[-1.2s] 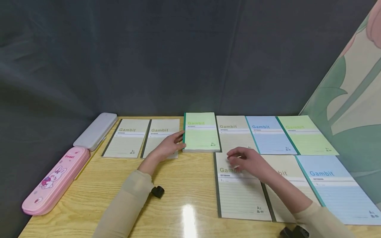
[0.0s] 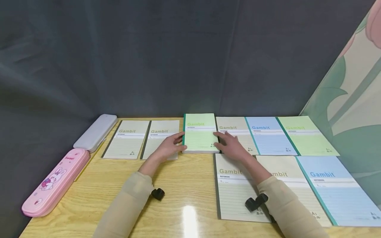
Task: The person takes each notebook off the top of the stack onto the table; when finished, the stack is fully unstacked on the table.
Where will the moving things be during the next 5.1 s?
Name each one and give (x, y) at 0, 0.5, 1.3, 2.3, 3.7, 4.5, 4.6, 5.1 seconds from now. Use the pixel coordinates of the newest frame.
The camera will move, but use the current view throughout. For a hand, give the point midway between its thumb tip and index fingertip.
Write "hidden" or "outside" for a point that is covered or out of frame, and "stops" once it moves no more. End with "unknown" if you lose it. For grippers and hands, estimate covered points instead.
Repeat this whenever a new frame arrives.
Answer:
green Gambit notebook: (201, 132) (200, 131) (198, 131) (192, 148) (193, 191) stops
left hand: (190, 138) (189, 139) (187, 138) (180, 157) (180, 206) (180, 204) (180, 203) (181, 201)

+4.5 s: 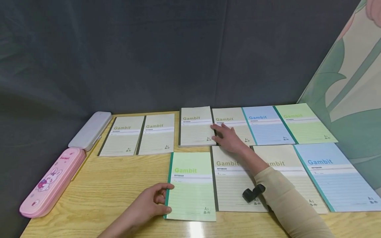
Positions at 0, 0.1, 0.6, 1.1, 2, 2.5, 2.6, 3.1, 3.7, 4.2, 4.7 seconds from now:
left hand: (177, 199) (177, 198) (178, 196) (178, 179) (185, 141) (186, 135) (186, 135) (188, 134) (186, 135) (185, 135) (181, 133)

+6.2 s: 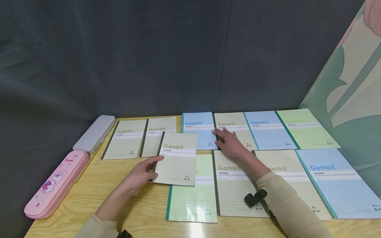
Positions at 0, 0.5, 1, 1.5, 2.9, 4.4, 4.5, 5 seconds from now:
beige Gambit notebook: (176, 158) (166, 171) (158, 178) (152, 184) (147, 188) stops
left hand: (165, 166) (153, 182) (146, 190) (140, 196) (137, 200) (167, 162) (171, 159) (184, 146)

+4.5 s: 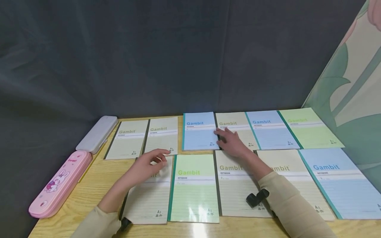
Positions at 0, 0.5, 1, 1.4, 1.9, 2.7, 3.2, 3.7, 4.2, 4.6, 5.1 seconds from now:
blue Gambit notebook: (200, 130) (200, 130) (200, 130) (200, 130) (200, 130) (200, 130) (197, 130) (188, 132) (176, 133) (167, 141) (157, 152)
left hand: (172, 158) (186, 146) (187, 141) (190, 139) (190, 139) (194, 138) (187, 138) (179, 139) (166, 139) (156, 149) (146, 162)

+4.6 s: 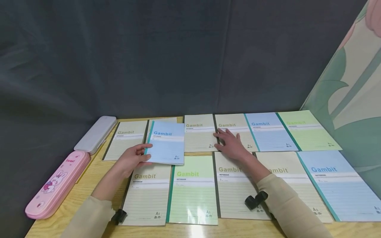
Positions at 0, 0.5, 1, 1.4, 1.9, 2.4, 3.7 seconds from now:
blue Gambit notebook: (166, 142) (156, 153) (146, 161) (136, 170) (123, 179) (112, 186) (103, 191)
left hand: (155, 150) (145, 163) (133, 174) (122, 183) (108, 195) (97, 202) (90, 207)

